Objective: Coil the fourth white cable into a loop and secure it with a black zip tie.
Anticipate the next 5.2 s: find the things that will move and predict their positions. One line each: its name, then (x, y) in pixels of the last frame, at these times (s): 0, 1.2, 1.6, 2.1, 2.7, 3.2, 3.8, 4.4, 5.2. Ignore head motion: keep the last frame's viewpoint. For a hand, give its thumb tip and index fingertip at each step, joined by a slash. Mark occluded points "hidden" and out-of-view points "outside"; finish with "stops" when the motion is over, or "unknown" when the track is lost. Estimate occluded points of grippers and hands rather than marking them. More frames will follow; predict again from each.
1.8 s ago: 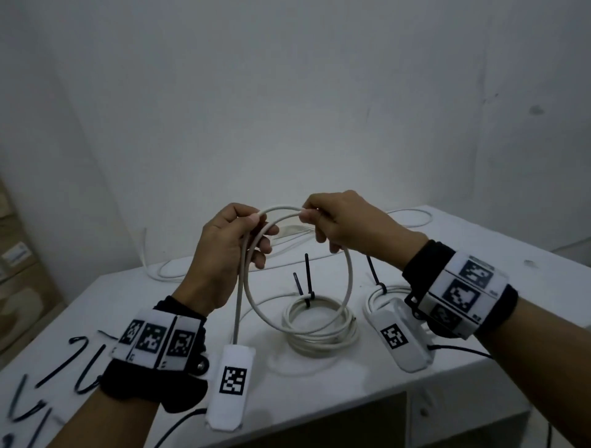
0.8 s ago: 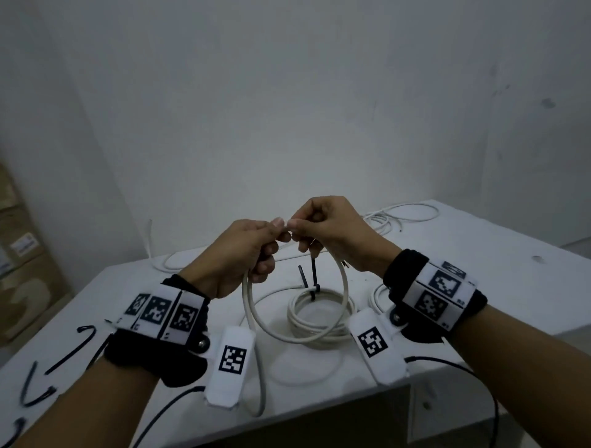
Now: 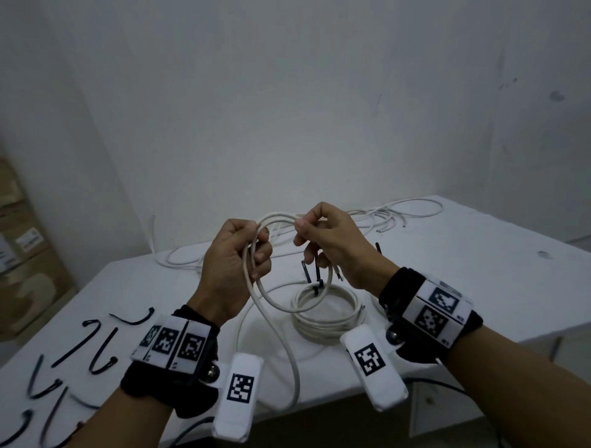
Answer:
white cable: (288, 268) (273, 254) (262, 253) (269, 290) (308, 265) (331, 253) (333, 231) (288, 210) (252, 243)
left hand: (253, 226)/(253, 232) (241, 209)/(245, 213) (220, 211)/(225, 214) (231, 246)/(234, 250) (276, 228)/(280, 203) (302, 211)/(305, 214) (311, 188)/(326, 212) (253, 168)/(271, 176) (208, 203)/(230, 211)
right hand: (295, 219)/(308, 224) (310, 238)/(320, 246) (288, 334)/(281, 368) (308, 268)/(300, 244) (340, 254)/(322, 235) (345, 211)/(334, 211) (343, 175)/(330, 181) (331, 236)/(326, 254) (334, 224)/(326, 225)

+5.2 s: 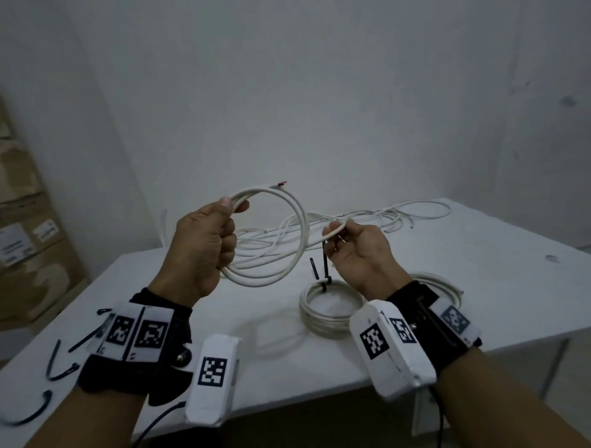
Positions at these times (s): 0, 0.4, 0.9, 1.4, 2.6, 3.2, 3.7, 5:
white cable: (266, 236) (266, 242) (291, 270) (306, 271) (315, 277) (312, 271) (319, 278) (301, 267)
left hand: (226, 197)/(246, 205) (225, 198)/(246, 207) (270, 222)/(286, 237) (287, 218)/(298, 232) (287, 231)/(301, 250) (282, 241)/(294, 251) (299, 237)/(308, 250) (250, 232)/(270, 232)
right hand: (344, 222)/(337, 222) (355, 228)/(341, 229) (334, 210)/(317, 208) (314, 196)/(298, 247) (330, 223)/(323, 239) (329, 236)/(324, 241) (328, 230)/(333, 226) (320, 225)/(311, 231)

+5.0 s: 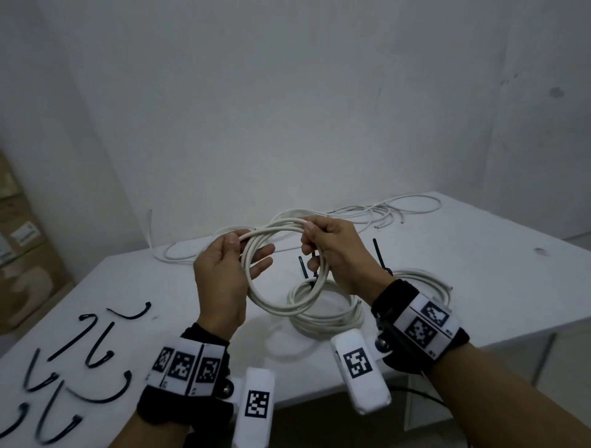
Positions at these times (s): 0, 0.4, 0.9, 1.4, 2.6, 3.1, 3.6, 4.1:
white cable: (285, 268) (295, 281) (280, 292) (266, 290) (70, 369) (56, 377) (74, 368) (157, 340)
black zip tie: (102, 400) (102, 400) (102, 400) (102, 400) (102, 400) outside outside (135, 303)
left hand: (230, 233)/(252, 233) (251, 242)/(262, 237) (274, 233)/(279, 251) (260, 238)/(240, 249) (67, 309)/(50, 331) (52, 319)/(38, 340) (69, 306)/(57, 328) (147, 285)/(149, 303)
right hand: (305, 224)/(295, 231) (308, 236)/(295, 242) (286, 242)/(270, 245) (285, 227)/(274, 229) (154, 327)/(143, 333) (147, 364)/(147, 372) (145, 379)/(142, 390) (233, 287)/(231, 293)

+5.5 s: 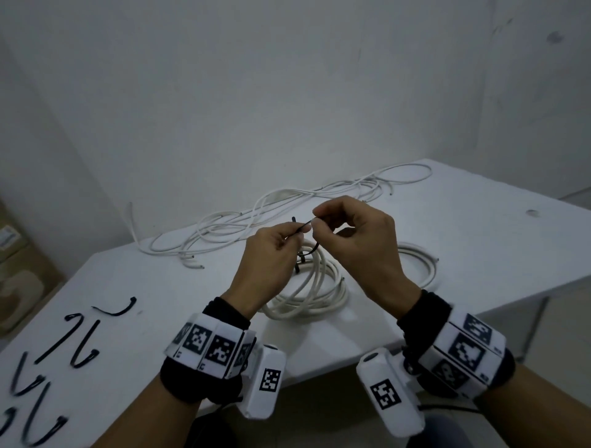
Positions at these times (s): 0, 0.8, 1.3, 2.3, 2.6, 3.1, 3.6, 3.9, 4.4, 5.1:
white cable: (297, 282) (292, 285) (294, 283) hidden hidden hidden hidden (275, 296) (301, 295) (297, 295)
black zip tie: (312, 242) (317, 248) (315, 252) (313, 253) (316, 255) (321, 255) (323, 258) (319, 264) (309, 258) (289, 224)
left hand: (297, 230)/(312, 226) (297, 233)/(312, 236) (297, 240)/(310, 245) (296, 238)/(309, 236) (297, 239)/(310, 236) (302, 239)/(310, 241) (301, 242)/(308, 244) (305, 248)/(313, 244) (302, 228)/(313, 228) (291, 239)/(295, 247)
right hand: (317, 222)/(314, 217) (323, 225)/(319, 222) (321, 225)/(316, 226) (330, 232)/(330, 226) (330, 238)/(328, 229) (339, 237)/(336, 229) (335, 242)/(333, 234) (325, 247)/(321, 242) (301, 221)/(310, 228) (292, 181)/(303, 193)

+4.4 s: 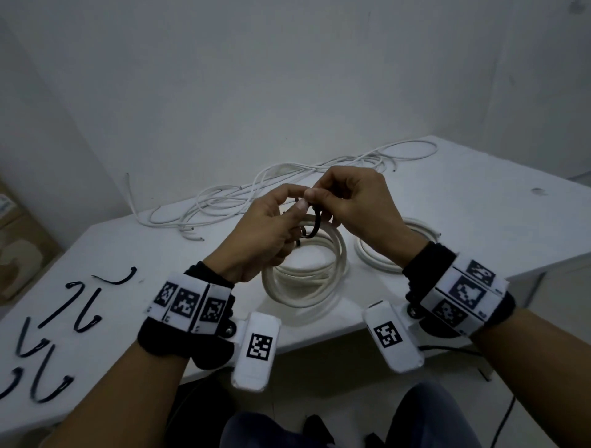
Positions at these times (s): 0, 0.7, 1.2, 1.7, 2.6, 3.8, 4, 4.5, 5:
white cable: (304, 264) (300, 264) (305, 269) (317, 274) (318, 255) (350, 250) (334, 245) (310, 252) (309, 254)
black zip tie: (316, 222) (300, 187) (302, 179) (308, 186) (315, 185) (350, 188) (332, 190) (297, 213) (297, 212)
left hand: (307, 196)/(318, 198) (295, 209)/(298, 217) (304, 208)/(296, 219) (309, 215)/(309, 221) (290, 226)/(284, 227) (317, 238)/(310, 233) (302, 233)/(298, 232) (278, 249)/(270, 248) (282, 228)/(261, 232)
right hand: (305, 189)/(315, 197) (298, 147)/(309, 159) (294, 185)/(305, 197) (298, 192)/(310, 205) (326, 211)/(327, 230) (370, 214)/(377, 225) (352, 211)/(367, 227) (314, 225)/(323, 226) (309, 223)/(317, 211)

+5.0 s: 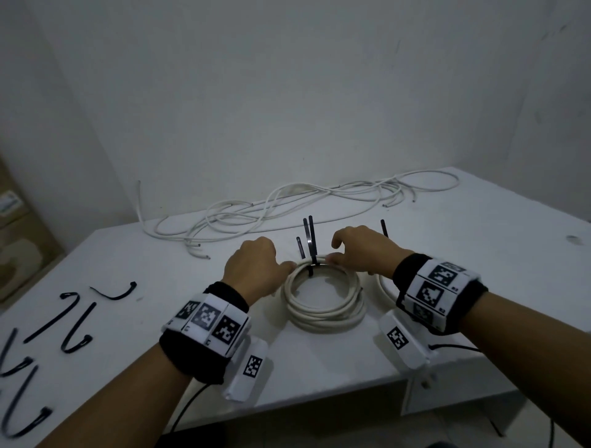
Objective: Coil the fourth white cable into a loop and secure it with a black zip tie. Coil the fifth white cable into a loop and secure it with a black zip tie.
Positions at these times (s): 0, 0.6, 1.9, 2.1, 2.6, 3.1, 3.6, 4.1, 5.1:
white cable: (300, 211) (298, 219) (323, 105) (322, 64) (339, 116) (289, 208) (288, 193) (287, 222) (269, 220)
left hand: (296, 258)/(274, 260) (268, 227)/(262, 229) (287, 122)/(286, 149) (260, 84)/(260, 113) (258, 118)/(275, 144) (263, 143)/(259, 174) (220, 155)/(224, 179) (252, 160)/(265, 169) (240, 174)/(250, 190)
right hand: (326, 254)/(335, 241) (336, 216)/(336, 217) (340, 123)/(346, 126) (387, 126)/(401, 144) (391, 123)/(371, 155) (285, 164)/(294, 128) (318, 146)/(315, 163) (284, 182)/(284, 185) (265, 165)/(273, 182)

